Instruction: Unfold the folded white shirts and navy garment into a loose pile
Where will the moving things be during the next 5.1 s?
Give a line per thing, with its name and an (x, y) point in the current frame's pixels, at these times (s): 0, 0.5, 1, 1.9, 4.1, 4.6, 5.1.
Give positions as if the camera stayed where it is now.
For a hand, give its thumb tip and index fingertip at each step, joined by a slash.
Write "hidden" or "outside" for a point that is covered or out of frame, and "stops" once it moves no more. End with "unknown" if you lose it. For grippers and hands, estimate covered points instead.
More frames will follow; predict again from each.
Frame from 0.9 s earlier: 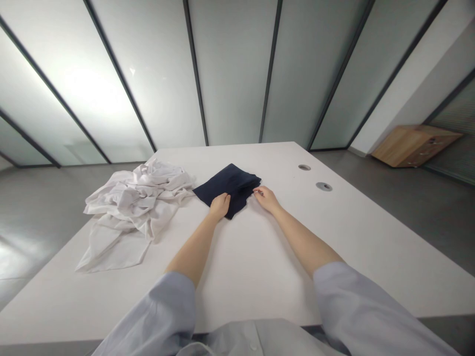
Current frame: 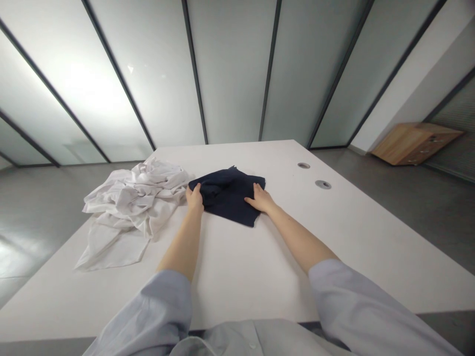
navy garment: (229, 195) (232, 193) (235, 195) (237, 193) (237, 203) (238, 202) (151, 143)
left hand: (199, 183)/(197, 181) (192, 189)/(179, 183) (213, 193)/(214, 190) (217, 193)/(215, 185) (227, 205)/(236, 183) (227, 198)/(232, 193) (134, 136)/(129, 126)
right hand: (244, 199)/(251, 184) (256, 191)/(262, 187) (256, 184)/(260, 180) (260, 168)/(258, 169) (242, 196)/(236, 194) (281, 183)/(277, 182) (282, 185)/(279, 184)

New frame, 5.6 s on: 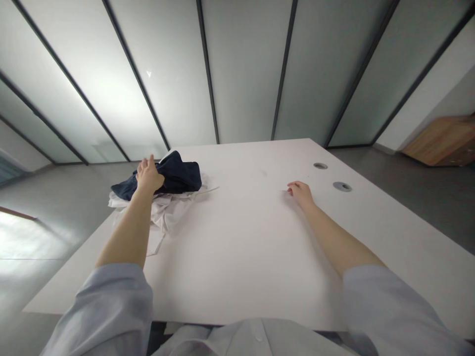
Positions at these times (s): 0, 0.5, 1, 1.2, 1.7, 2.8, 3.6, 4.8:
left hand: (161, 174)/(154, 155) (231, 199)/(233, 191) (240, 205)/(232, 193) (240, 204)/(231, 192) unknown
right hand: (289, 185)/(285, 186) (283, 194)/(279, 187) (263, 204)/(269, 192) (262, 204)/(269, 191) unknown

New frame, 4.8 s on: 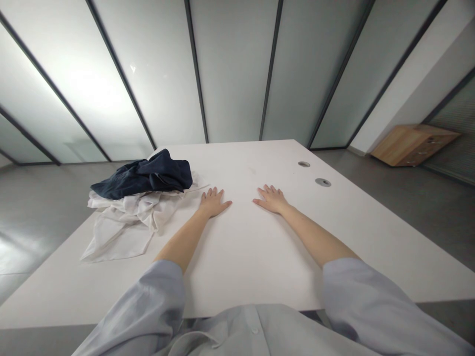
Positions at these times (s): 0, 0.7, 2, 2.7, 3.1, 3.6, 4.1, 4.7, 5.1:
navy garment: (145, 176) (145, 176) (145, 176) (145, 176) (145, 176) (146, 178) (224, 187) (236, 199) (239, 192)
left hand: (231, 201)/(222, 190) (231, 201)/(222, 190) (227, 202)/(221, 192) (224, 200)/(220, 193) (203, 170)/(201, 166) (169, 170)/(164, 165) (246, 190)/(249, 191) (249, 203)/(238, 210) (241, 208)/(246, 204)

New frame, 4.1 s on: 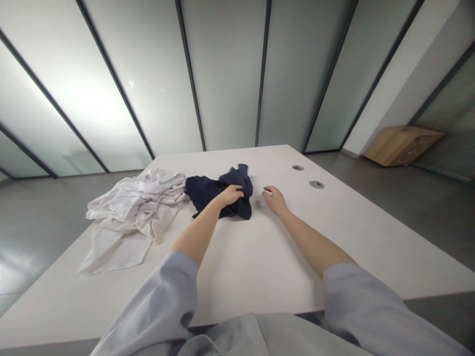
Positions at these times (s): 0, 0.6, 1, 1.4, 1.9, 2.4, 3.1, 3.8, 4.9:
navy garment: (221, 193) (233, 205) (236, 198) (233, 196) (244, 208) (239, 197) (239, 200) (240, 197) (239, 194)
left hand: (243, 195)/(246, 196) (246, 208)/(235, 215) (239, 213)/(244, 209) (221, 196)/(215, 195) (238, 209)/(235, 200) (213, 193)/(207, 189) (228, 200)/(224, 205) (221, 203)/(218, 196) (233, 195)/(223, 192)
right hand: (264, 192)/(262, 189) (251, 201)/(252, 197) (261, 195)/(266, 193) (257, 200)/(261, 205) (245, 203)/(241, 197) (242, 193)/(242, 188) (244, 198)/(242, 198) (254, 198)/(254, 193) (244, 202)/(239, 196)

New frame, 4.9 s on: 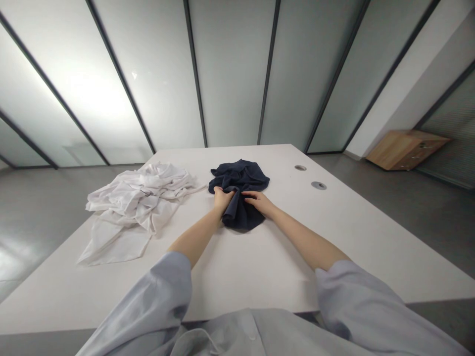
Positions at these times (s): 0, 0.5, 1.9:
left hand: (234, 192)/(223, 189) (240, 183)/(238, 184) (211, 208)/(213, 196)
right hand: (244, 200)/(239, 194) (250, 190)/(249, 189) (270, 202)/(267, 195)

